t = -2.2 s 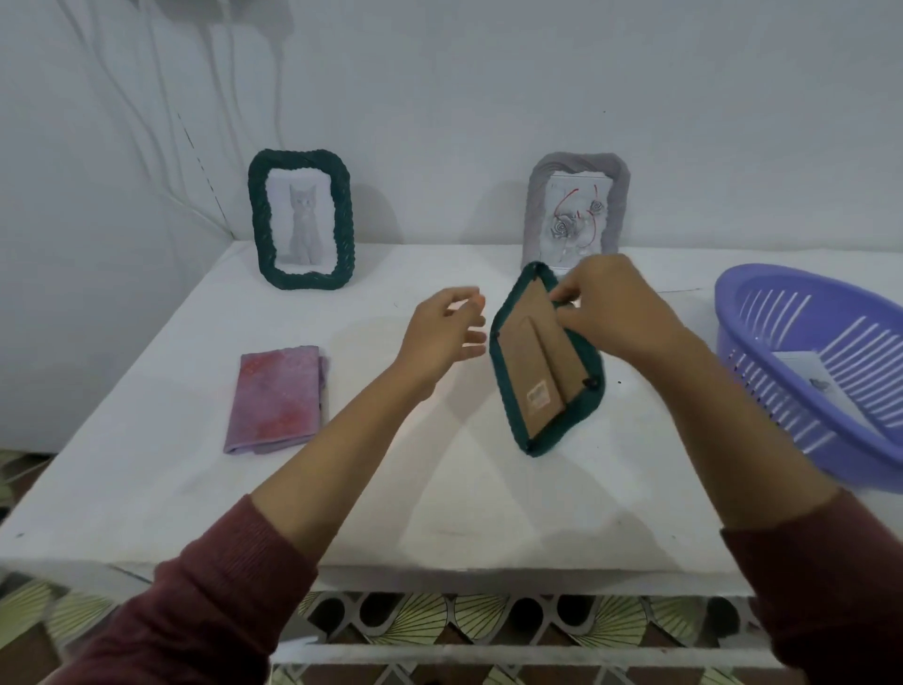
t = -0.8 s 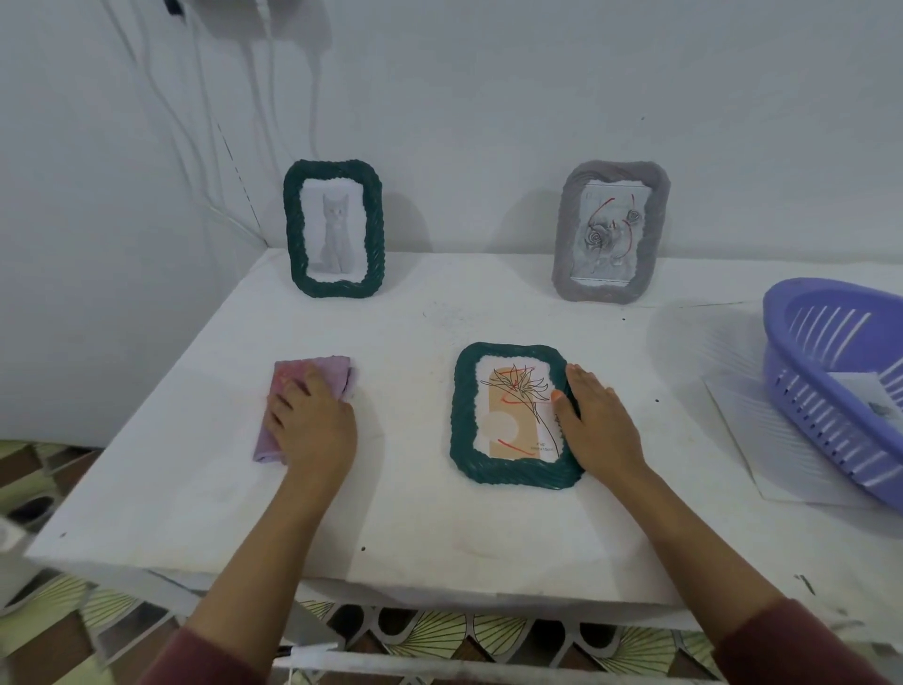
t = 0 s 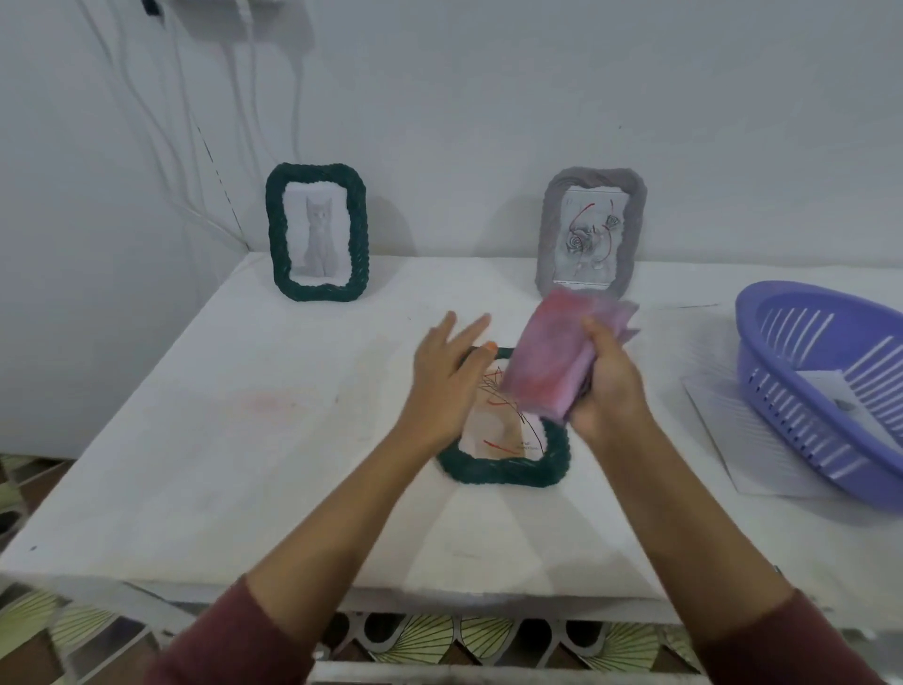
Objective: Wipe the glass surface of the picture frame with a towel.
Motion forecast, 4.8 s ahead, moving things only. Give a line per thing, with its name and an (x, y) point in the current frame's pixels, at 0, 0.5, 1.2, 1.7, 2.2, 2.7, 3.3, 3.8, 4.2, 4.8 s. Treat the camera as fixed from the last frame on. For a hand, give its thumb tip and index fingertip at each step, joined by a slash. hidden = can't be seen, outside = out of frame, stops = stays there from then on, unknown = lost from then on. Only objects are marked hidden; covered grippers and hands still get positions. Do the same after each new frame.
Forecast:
pink-purple folded towel: (562, 350) (529, 370) (541, 434) (528, 403) (531, 373) (535, 409) (544, 435) (496, 369) (375, 366) (282, 419)
left hand: (484, 338)/(487, 309) (455, 372)/(452, 345) (450, 372)/(451, 344) (452, 371)/(451, 343) (452, 370)/(453, 343) (452, 372)/(454, 345) (448, 370)/(453, 345) (541, 374)/(497, 324) (386, 376)/(375, 326) (357, 388)/(324, 357)
right hand: (574, 316)/(562, 320) (494, 383)/(490, 358) (536, 464)/(510, 448) (544, 414)/(519, 388) (526, 388)/(506, 365) (548, 426)/(515, 407) (562, 452)/(531, 440) (505, 337)/(465, 356) (489, 334)/(463, 354) (549, 396)/(557, 364)

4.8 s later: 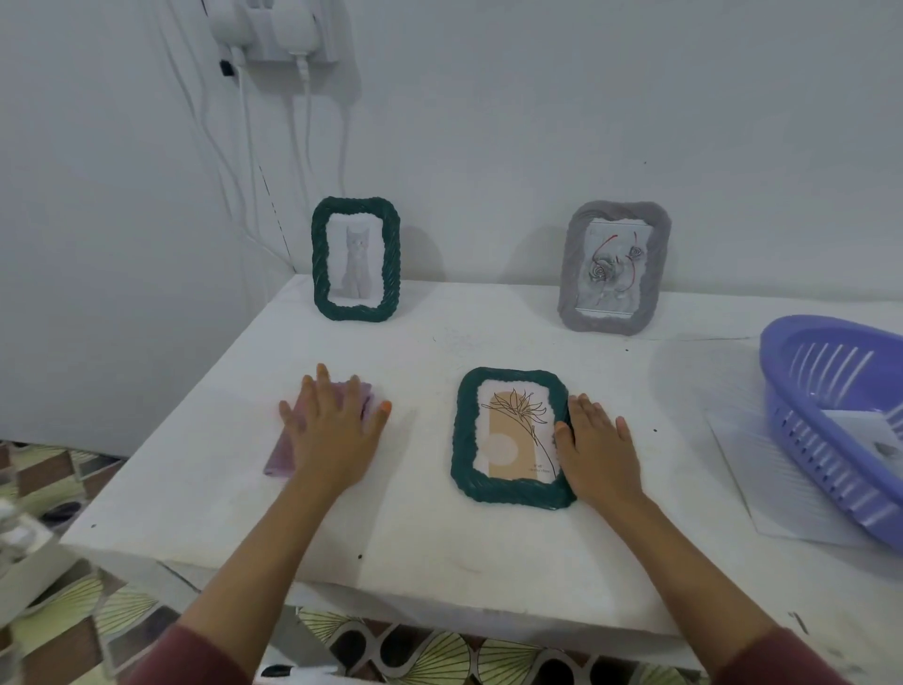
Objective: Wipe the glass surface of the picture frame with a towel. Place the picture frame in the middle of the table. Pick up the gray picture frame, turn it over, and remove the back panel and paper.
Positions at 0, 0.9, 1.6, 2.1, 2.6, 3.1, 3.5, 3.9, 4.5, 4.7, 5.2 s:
green picture frame with flower drawing: (514, 438) (499, 332) (479, 258) stops
gray picture frame: (614, 267) (614, 267) (614, 267) (614, 267) (614, 267) (614, 267) (612, 267) (605, 279) (562, 327) (553, 383) (512, 433)
paper picture with gray roses: (614, 268) (614, 268) (614, 268) (614, 268) (614, 268) (614, 268) (612, 268) (605, 283) (557, 324) hidden hidden
left hand: (379, 402)/(352, 371) (460, 343)/(447, 318) (451, 274)/(439, 254) (443, 285)/(432, 262) (442, 290)/(432, 268) (438, 293)/(432, 276) (571, 292)/(560, 264) (558, 300)/(561, 256) (512, 342)/(511, 314) (515, 296)/(513, 306) (448, 399)/(463, 398)
right hand: (563, 420)/(574, 390) (522, 361)/(516, 337) (498, 264)/(494, 250) (499, 298)/(516, 272) (500, 298)/(518, 272) (512, 305)/(536, 288) (658, 278)/(688, 250) (640, 305)/(661, 268) (603, 317)/(601, 273) (549, 346)/(541, 317) (525, 434)/(524, 429)

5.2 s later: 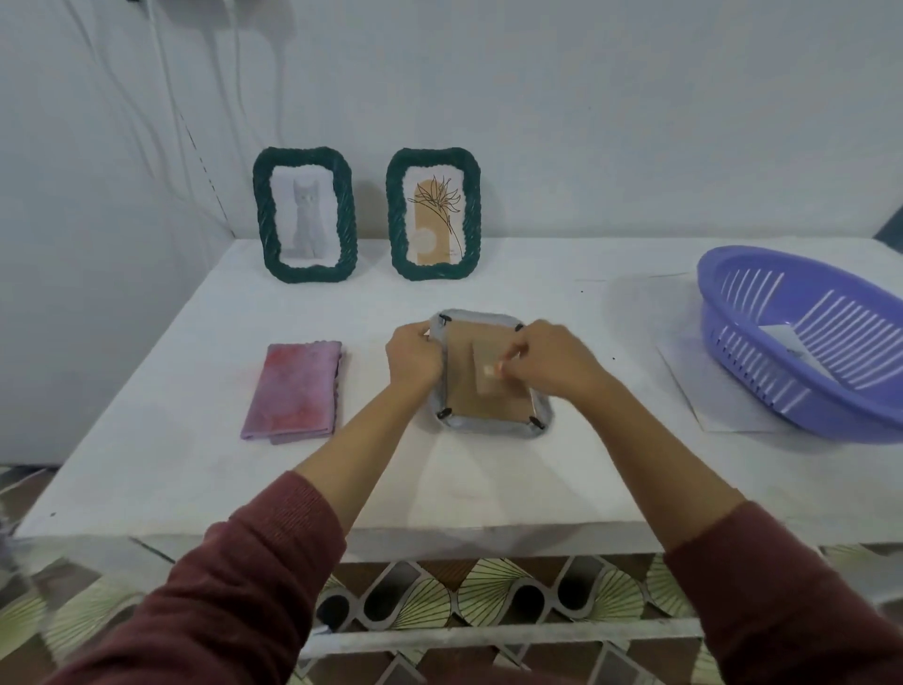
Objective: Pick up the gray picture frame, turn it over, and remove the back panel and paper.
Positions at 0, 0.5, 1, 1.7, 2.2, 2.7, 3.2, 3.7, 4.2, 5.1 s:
left hand: (423, 348)/(440, 343) (438, 320)/(443, 316) (446, 325)/(445, 329) (441, 358)/(440, 365) (460, 436)/(458, 416) (459, 438)/(459, 432) (445, 351)/(446, 350) (451, 352)/(455, 349) (452, 347)/(458, 350) (463, 345)/(469, 323)
right hand: (503, 370)/(501, 367) (528, 328)/(519, 327) (519, 327)/(520, 333) (535, 352)/(531, 356) (516, 436)/(526, 419) (521, 440)/(527, 436) (529, 359)/(525, 344) (534, 357)/(532, 341) stops

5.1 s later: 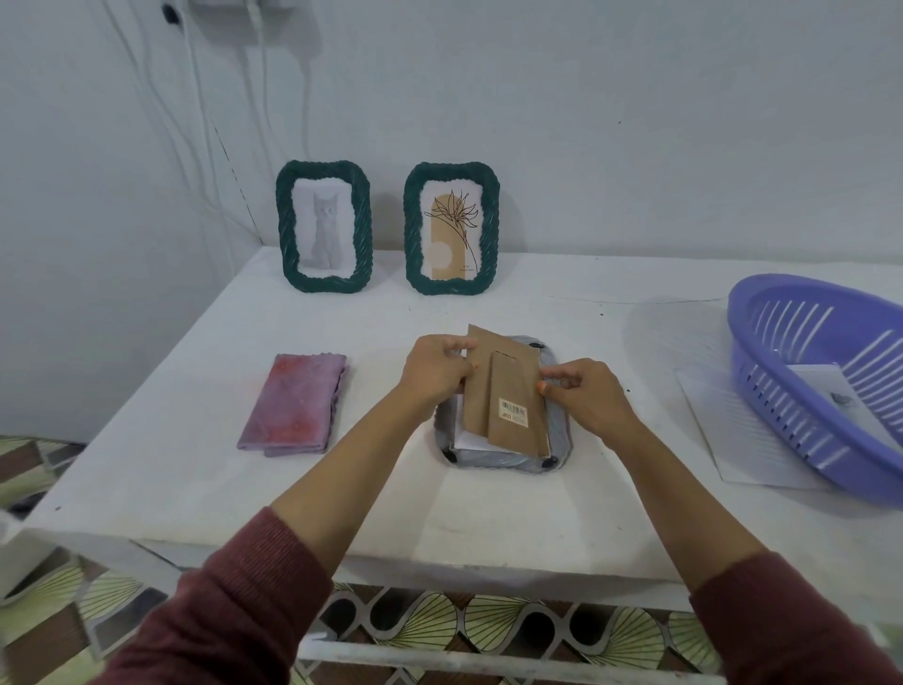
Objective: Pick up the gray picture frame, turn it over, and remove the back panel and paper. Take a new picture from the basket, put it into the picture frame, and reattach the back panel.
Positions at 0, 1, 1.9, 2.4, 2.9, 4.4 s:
brown cardboard back panel: (504, 393) (393, 395) stops
paper picture with gray roses: hidden (501, 401) (503, 401) (498, 401) (501, 358) hidden
white paper picture with gray print: (835, 398) (835, 398) (835, 398) (835, 398) (835, 398) (848, 420)
left hand: (465, 367)/(474, 344) (432, 368)/(432, 384) (472, 379)/(460, 374) (474, 383)/(463, 390) (468, 336)/(469, 312) (761, 320)/(735, 301)
right hand: (541, 378)/(540, 362) (529, 391)/(534, 367) (528, 391)/(533, 366) (528, 391)/(532, 362) (542, 366)/(545, 343) (855, 367)/(896, 392)

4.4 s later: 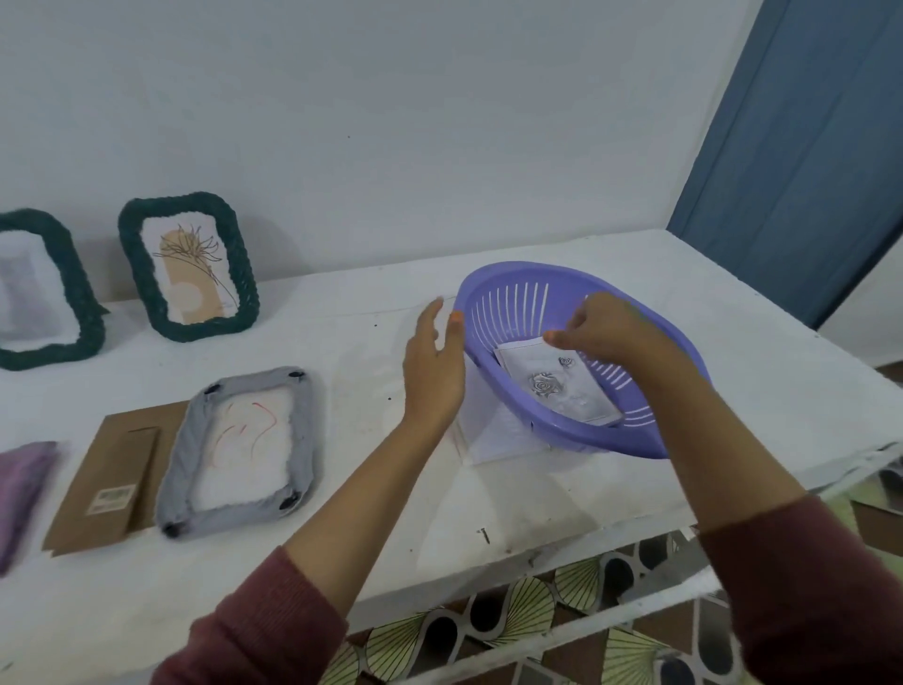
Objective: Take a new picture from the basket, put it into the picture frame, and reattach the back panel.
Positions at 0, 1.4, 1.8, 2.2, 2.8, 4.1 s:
white paper picture with gray print: (556, 381) (256, 417) (219, 450) (220, 453) (228, 450) (229, 450)
left hand: (454, 312)/(444, 297) (218, 388)/(230, 389) (187, 426)/(192, 419) (192, 430)/(190, 419) (219, 447)/(209, 414) (224, 443)/(214, 407)
right hand: (542, 336)/(576, 350) (251, 373)/(282, 361) (275, 424)/(286, 406) (286, 414)/(295, 396) (286, 420)/(293, 395) (294, 421)/(299, 398)

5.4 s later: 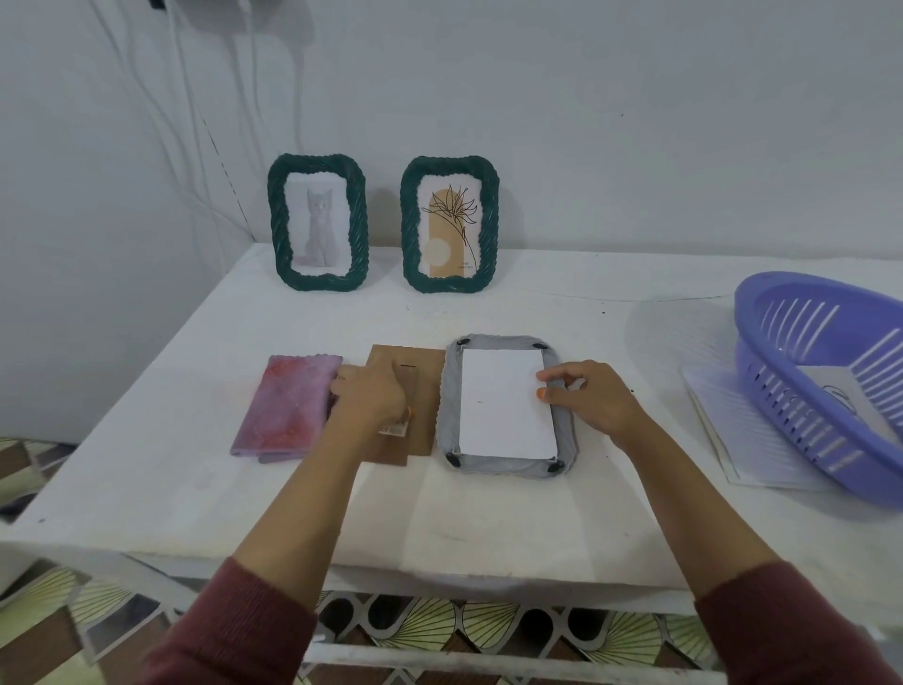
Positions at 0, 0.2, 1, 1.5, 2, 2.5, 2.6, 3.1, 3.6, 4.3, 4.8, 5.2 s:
brown cardboard back panel: (399, 403) (397, 402) (504, 385) (508, 394) (510, 397) (512, 398) (511, 398) (509, 402) stops
left hand: (405, 415)/(384, 368) (412, 410)/(387, 370) (498, 384)/(471, 353) (505, 387)/(473, 362) (505, 390)/(470, 361) (507, 390)/(472, 361) (506, 391)/(471, 361) (509, 397)/(482, 374) (508, 399)/(476, 377) (510, 400)/(477, 397) (512, 399)/(488, 401) (487, 421)/(468, 367)
right hand: (537, 390)/(535, 373) (537, 387)/(536, 370) (539, 380)/(538, 352) (538, 384)/(539, 361) (538, 388)/(539, 363) (537, 390)/(538, 366) (537, 390)/(538, 366) (540, 383)/(536, 365) (538, 388)/(538, 379) (533, 387)/(533, 374) (544, 390)/(549, 376) (540, 417)/(547, 396)

